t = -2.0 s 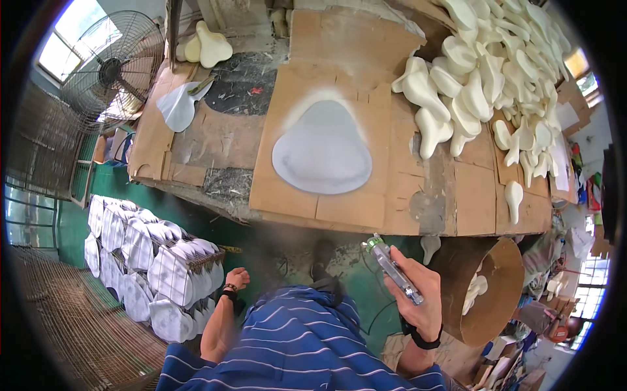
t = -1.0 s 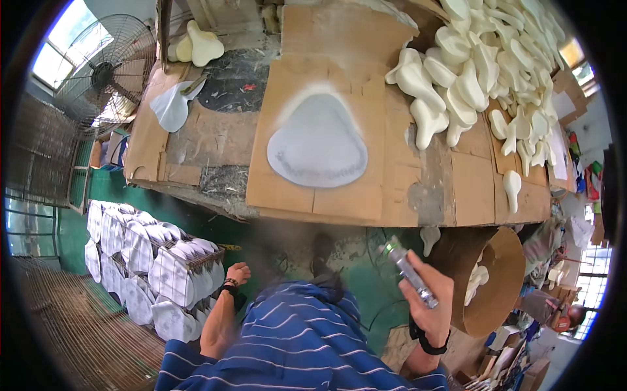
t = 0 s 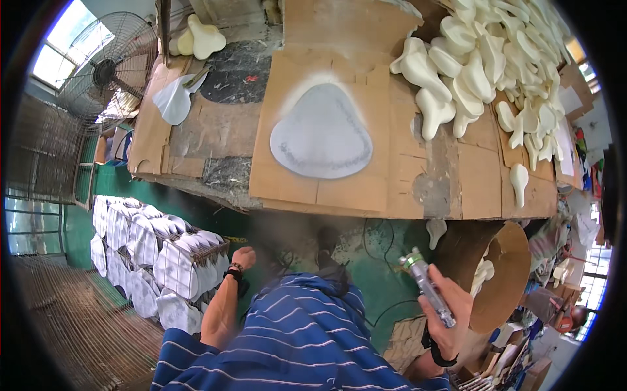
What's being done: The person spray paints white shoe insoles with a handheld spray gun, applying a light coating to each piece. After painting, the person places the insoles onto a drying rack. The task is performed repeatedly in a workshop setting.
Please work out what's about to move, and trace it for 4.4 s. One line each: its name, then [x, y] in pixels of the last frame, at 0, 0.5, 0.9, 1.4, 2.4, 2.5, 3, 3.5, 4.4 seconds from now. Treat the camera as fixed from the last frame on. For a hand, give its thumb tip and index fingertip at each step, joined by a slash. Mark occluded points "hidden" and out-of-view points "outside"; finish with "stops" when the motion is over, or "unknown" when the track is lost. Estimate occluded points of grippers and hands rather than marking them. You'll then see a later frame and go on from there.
metal spray gun with green nozzle: [427, 286] [401, 286] [432, 271] [451, 250] [409, 240] [388, 234] [248, 228] [183, 228] [161, 234]
white saddle-shaped fabric piece: [321, 135] [321, 135] [321, 135] [328, 132] [269, 67] [212, 103] [131, 281] [109, 296] [157, 277]
left hand: [252, 252]/[254, 249] [270, 190]/[267, 186] [285, 165]/[275, 158] [282, 165]/[276, 157] [223, 103]/[228, 78] [187, 133]/[189, 106] [166, 279]/[162, 267] [143, 292]/[142, 288] [203, 289]/[207, 289]
right hand: [426, 298]/[435, 266] [404, 300]/[409, 264] [431, 285]/[438, 252] [446, 260]/[457, 231] [402, 249]/[404, 223] [385, 238]/[381, 218] [248, 240]/[252, 227] [183, 241]/[189, 231] [157, 240]/[165, 231]

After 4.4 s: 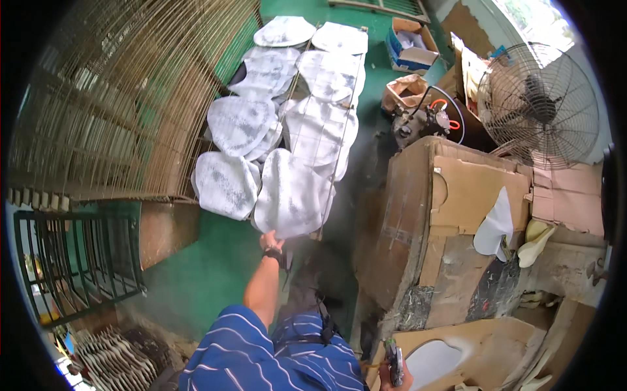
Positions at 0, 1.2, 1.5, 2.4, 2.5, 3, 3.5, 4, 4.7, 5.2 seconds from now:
metal spray gun with green nozzle: [395, 362] outside outside outside outside outside outside outside outside outside
white saddle-shaped fabric piece: [290, 195] [305, 222] stops
left hand: [272, 229]/[272, 229] [316, 315]/[317, 313] [329, 317]/[329, 310] [330, 315]/[330, 309] [335, 317]/[335, 310] [318, 306]/[317, 301] [328, 309]/[328, 304] [322, 309]/[321, 303] [329, 312]/[329, 306] [327, 309]/[327, 304]
right hand: [391, 367]/[396, 359] outside outside outside outside outside outside outside outside outside

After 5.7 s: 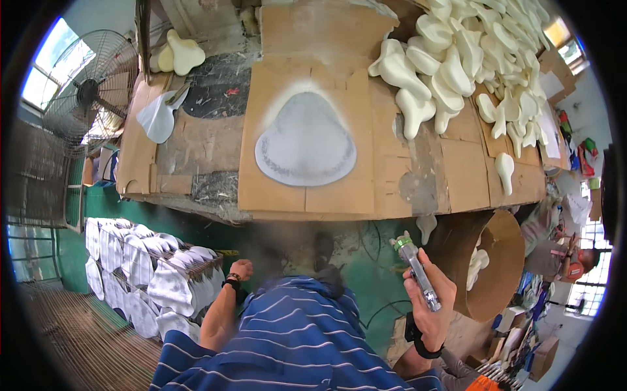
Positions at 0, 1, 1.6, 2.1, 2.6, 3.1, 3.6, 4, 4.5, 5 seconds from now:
metal spray gun with green nozzle: [417, 270] [384, 281] [389, 301] [392, 268] [370, 222] [376, 191] [362, 187] [293, 182] [184, 202] [153, 225]
white saddle-shaped fabric piece: [306, 143] [306, 143] [306, 143] [306, 143] [306, 141] [308, 139] [271, 63] [143, 185] [133, 263] [121, 275]
left hand: [250, 263]/[253, 262] [247, 261]/[248, 259] [257, 228]/[258, 223] [268, 175]/[263, 168] [270, 176]/[262, 169] [273, 166]/[271, 164] [239, 90]/[250, 65] [152, 220]/[146, 195] [133, 276]/[129, 267] [130, 279]/[129, 278]
right hand: [409, 284]/[422, 256] [377, 291]/[389, 262] [378, 307]/[397, 284] [377, 278]/[392, 251] [370, 236]/[369, 202] [369, 201]/[377, 175] [354, 197]/[358, 180] [289, 193]/[295, 185] [180, 211]/[188, 202] [149, 230]/[158, 223]

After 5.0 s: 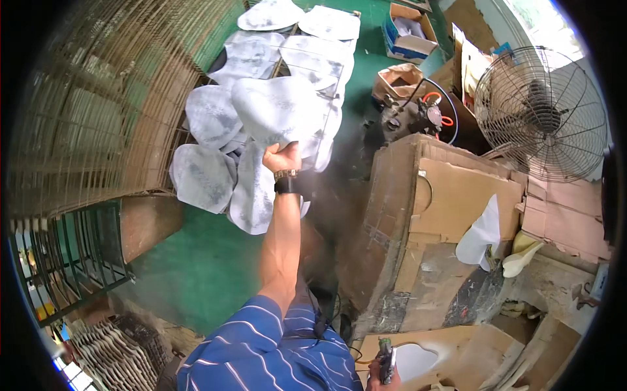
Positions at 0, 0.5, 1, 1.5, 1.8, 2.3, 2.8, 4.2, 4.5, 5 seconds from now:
metal spray gun with green nozzle: [386, 361] [387, 365] outside outside outside outside outside outside stops
white saddle-shaped fabric piece: [278, 110] [292, 119] stops
left hand: [275, 145]/[275, 132] [343, 218]/[344, 212] [308, 274]/[307, 271] [287, 295]/[291, 292] [301, 304]/[305, 298] [306, 309]/[309, 302] [313, 312]/[316, 307] [311, 297]/[316, 293] [301, 297]/[306, 291] [309, 299]/[313, 296]
right hand: [382, 356]/[385, 348] [385, 357]/[387, 350] outside outside outside outside outside outside stops

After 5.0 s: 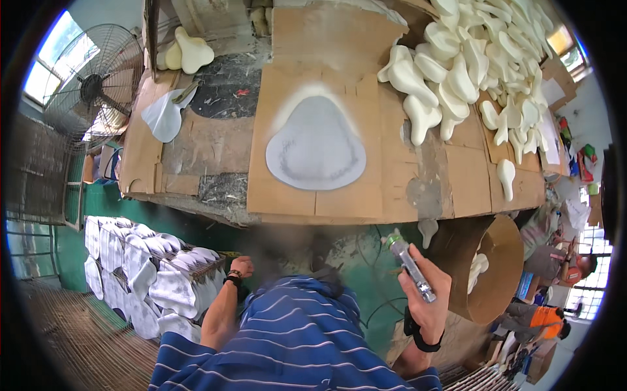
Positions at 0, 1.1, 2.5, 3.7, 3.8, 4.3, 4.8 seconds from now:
metal spray gun with green nozzle: [410, 265] [426, 283] [350, 218] [234, 185] [235, 182] [247, 181] hidden
white saddle-shaped fabric piece: [315, 148] [315, 148] [203, 131] [124, 294] [112, 287] [80, 272] [103, 247]
left hand: [249, 263]/[251, 257] [274, 176]/[267, 168] [175, 193]/[173, 159] [118, 306]/[113, 298] [108, 298]/[105, 292] [76, 266]/[73, 270] [126, 215]/[128, 216]
right hand: [403, 280]/[413, 249] [421, 287]/[432, 268] [350, 230]/[346, 211] [242, 183]/[243, 185] [246, 182]/[246, 185] [246, 183]/[252, 182] [245, 187]/[252, 180]

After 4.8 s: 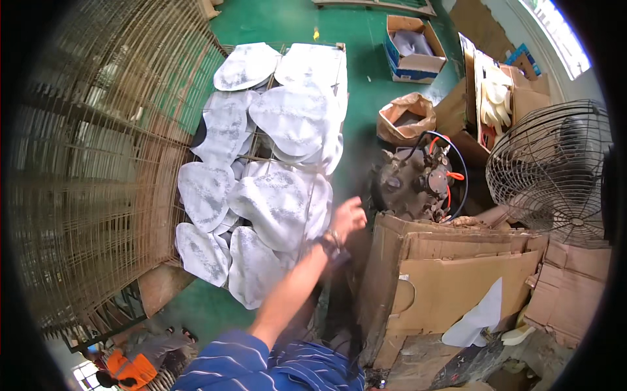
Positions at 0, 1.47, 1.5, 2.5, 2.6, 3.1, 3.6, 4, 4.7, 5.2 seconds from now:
left hand: [361, 212]/[358, 201] [324, 358]/[332, 350] [321, 363]/[329, 358] [300, 362]/[298, 362] [311, 370]/[315, 366] [290, 356]/[293, 353] [301, 362]/[307, 358] stops
right hand: [375, 379]/[381, 377] [377, 354]/[377, 355] [378, 362]/[379, 363] outside outside outside outside outside outside outside

